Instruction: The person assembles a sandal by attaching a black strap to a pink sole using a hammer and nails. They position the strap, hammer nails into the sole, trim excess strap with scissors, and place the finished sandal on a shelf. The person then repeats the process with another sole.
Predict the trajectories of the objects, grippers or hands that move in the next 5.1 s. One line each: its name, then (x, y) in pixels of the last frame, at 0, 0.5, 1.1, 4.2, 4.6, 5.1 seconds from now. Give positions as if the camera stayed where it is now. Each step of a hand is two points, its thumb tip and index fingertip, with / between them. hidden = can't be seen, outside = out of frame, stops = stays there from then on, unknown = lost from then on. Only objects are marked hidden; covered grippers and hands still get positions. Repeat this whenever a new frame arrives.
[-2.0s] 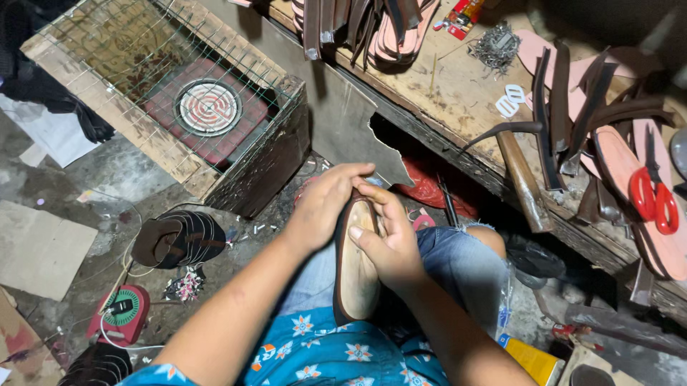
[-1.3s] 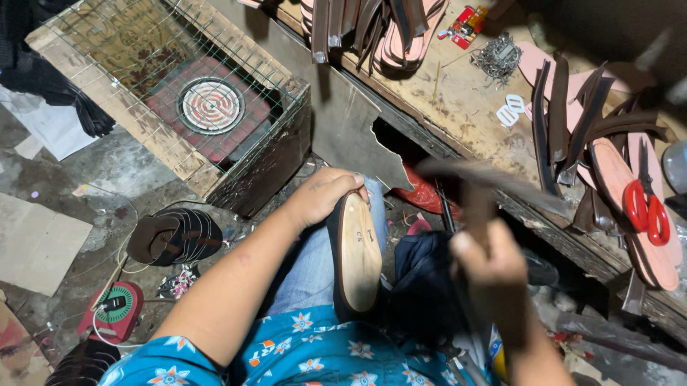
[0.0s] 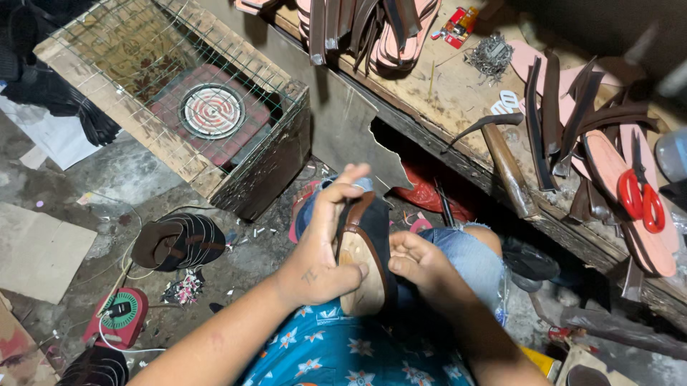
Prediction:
wooden shoe last with black upper and pink sole: (365, 252) (346, 244) (362, 250) (188, 127) (188, 127) (141, 220)
left hand: (358, 267)/(359, 193) (321, 170)/(344, 166) (345, 241)/(373, 236) (146, 134)/(160, 128) (141, 134)/(158, 127) (150, 208)/(140, 205)
right hand: (388, 266)/(379, 244) (363, 281)/(365, 253) (401, 216)/(392, 210) unknown

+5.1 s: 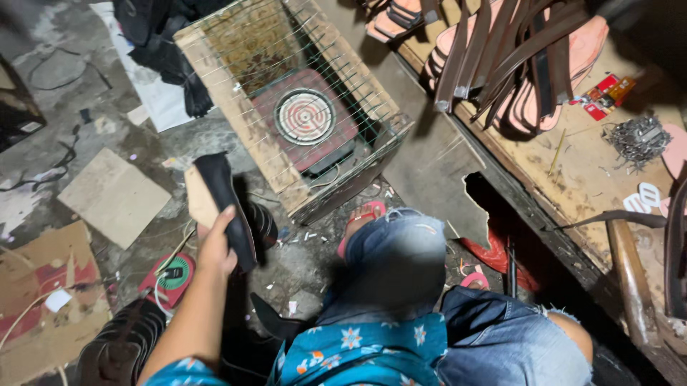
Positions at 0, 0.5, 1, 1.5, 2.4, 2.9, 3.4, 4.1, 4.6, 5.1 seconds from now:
wooden shoe last with black upper and pink sole: (219, 209) (321, 231) (400, 272) (448, 316) (446, 306) (449, 311) (459, 314) (441, 307) (452, 332) (443, 325)
metal lasting pincers: hidden outside outside (465, 384) (463, 343) (469, 370) (450, 343) (434, 345) (478, 375) (456, 353)
left hand: (231, 201)/(220, 193) (309, 198)/(338, 212) (382, 207)/(420, 208) (472, 303)/(458, 288) (467, 278)/(450, 273) (464, 285)/(448, 276) (460, 318)/(471, 277) (443, 329)/(468, 285) (450, 352)/(479, 313) (445, 346)/(463, 306)
right hand: (493, 359)/(507, 344) (498, 373)/(511, 354) outside/(484, 382) outside/(447, 352) (447, 348)/(451, 330) outside/(468, 358) (444, 364)/(464, 361) (420, 377)/(405, 347) outside/(468, 352) (457, 382)/(467, 340)

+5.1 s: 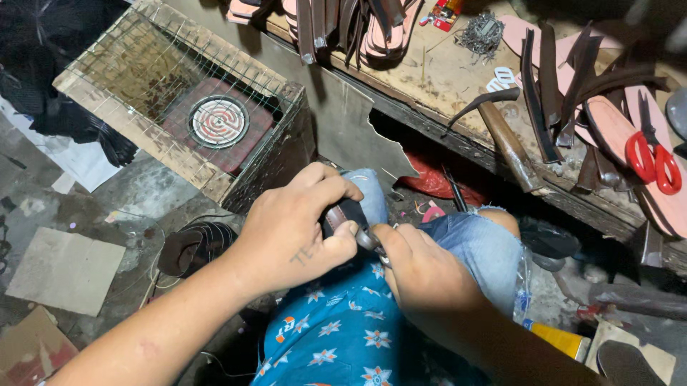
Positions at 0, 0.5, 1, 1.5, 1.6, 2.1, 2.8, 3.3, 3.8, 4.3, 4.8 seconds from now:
wooden shoe last with black upper and pink sole: (342, 219) (335, 218) (329, 219) (327, 222) (326, 221) (320, 219) (315, 219) (308, 215) (303, 215) (299, 215) (399, 224)
metal lasting pincers: (377, 247) (367, 242) (362, 244) (347, 250) (341, 251) (330, 248) (322, 248) (312, 244) (303, 243) (290, 245) (389, 292)
left hand: (348, 234)/(353, 198) (340, 229)/(341, 197) (333, 230)/(332, 199) (322, 236)/(326, 201) (323, 233)/(324, 200) (316, 231)/(316, 198) (309, 230)/(302, 200) (301, 223)/(293, 195) (292, 224)/(284, 195) (287, 219)/(275, 197) (352, 208)/(358, 199)
right hand: (386, 270)/(380, 231) (374, 266)/(370, 230) (357, 265)/(360, 231) (349, 265)/(355, 239) (344, 263)/(353, 236) (336, 263)/(345, 239) (323, 262)/(338, 245) (316, 258)/(329, 244) (308, 256)/(318, 246) (300, 260)/(315, 248) (459, 345)/(438, 296)

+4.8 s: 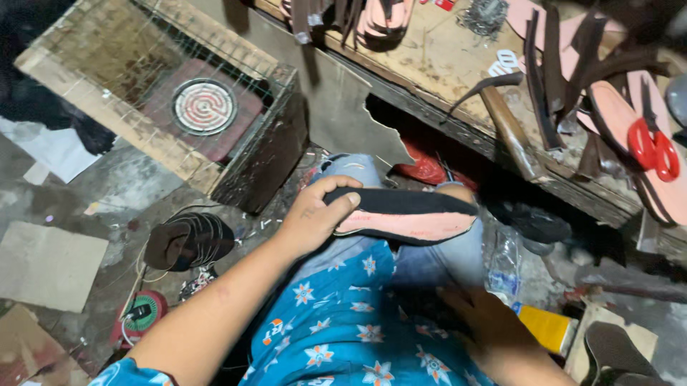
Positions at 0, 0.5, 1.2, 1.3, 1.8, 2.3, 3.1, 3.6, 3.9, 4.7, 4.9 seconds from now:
wooden shoe last with black upper and pink sole: (399, 214) (418, 222) (417, 210) (422, 210) (425, 208) (426, 209) (427, 220) (373, 229) (405, 239) (426, 249) (432, 250)
hammer with wooden handle: (510, 128) (511, 128) (466, 196) (447, 216) (447, 226) (442, 216) (503, 119) (507, 125) stops
metal lasting pincers: (399, 291) (494, 332) (494, 332) (494, 332) (494, 332) (494, 332) (494, 332) (494, 332) (494, 332) (521, 293) (505, 256)
left hand: (351, 199)/(356, 189) (374, 220)/(380, 201) (384, 236)/(384, 181) (385, 235)/(384, 181) (386, 233)/(388, 185) (384, 232)/(388, 183) (391, 243)/(394, 189) (367, 188)/(379, 158) (419, 204)/(425, 174) (463, 236)/(473, 196) (469, 242)/(480, 201)
right hand: (458, 334)/(437, 286) (531, 174)/(555, 149) (462, 225)/(456, 213) (448, 243)/(449, 230) (445, 248)/(457, 246) (442, 256)/(453, 242) (502, 152)/(523, 124) (448, 187)/(461, 156) (448, 206)/(455, 190) (491, 300)/(500, 277) (494, 264)/(498, 245)

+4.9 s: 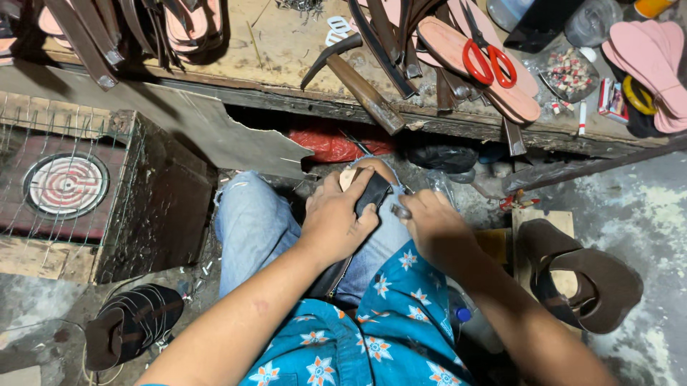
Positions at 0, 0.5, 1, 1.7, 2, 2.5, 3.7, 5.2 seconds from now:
wooden shoe last with black upper and pink sole: (346, 234) (356, 220) (352, 216) (350, 218) (347, 228) (339, 245) (338, 257) (320, 266)
metal lasting pincers: (405, 212) (400, 209) (396, 206) (399, 203) (395, 202) (389, 207) (364, 257) (347, 271)
left hand: (375, 211)/(370, 169) (381, 211)/(380, 172) (381, 205)/(383, 174) (385, 210)/(394, 184) (384, 205)/(390, 186) (381, 209)/(387, 193) (346, 265)/(347, 236) (328, 273)/(331, 241)
right hand: (406, 220)/(402, 202) (408, 218)/(409, 216) (405, 215)/(406, 213) (408, 217)/(409, 215) (401, 218)/(405, 212) (395, 226)/(399, 217) (378, 264)/(372, 244) (361, 292)/(359, 268)

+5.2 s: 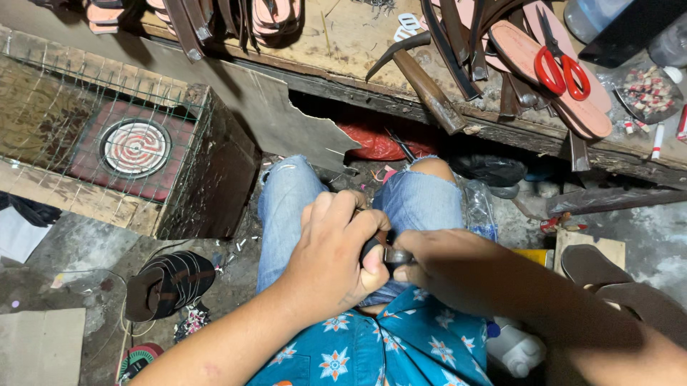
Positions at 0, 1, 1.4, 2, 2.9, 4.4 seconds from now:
wooden shoe last with black upper and pink sole: (370, 249) (367, 245) (356, 233) (346, 236) (353, 232) (343, 202)
hammer with wooden handle: (425, 87) (425, 87) (425, 87) (425, 87) (425, 87) (483, 205)
metal lasting pincers: (399, 256) (395, 253) (385, 243) (383, 257) (377, 252) (449, 298)
left hand: (377, 257)/(384, 226) (375, 252)/(384, 225) (364, 238)/(371, 212) (350, 247)/(358, 208) (368, 237)/(371, 216) (382, 227)/(381, 176)
right hand: (402, 282)/(401, 260) (405, 263)/(405, 253) (390, 258)/(386, 243) (387, 276)/(374, 254) (384, 271)/(387, 252) (482, 232)/(486, 227)

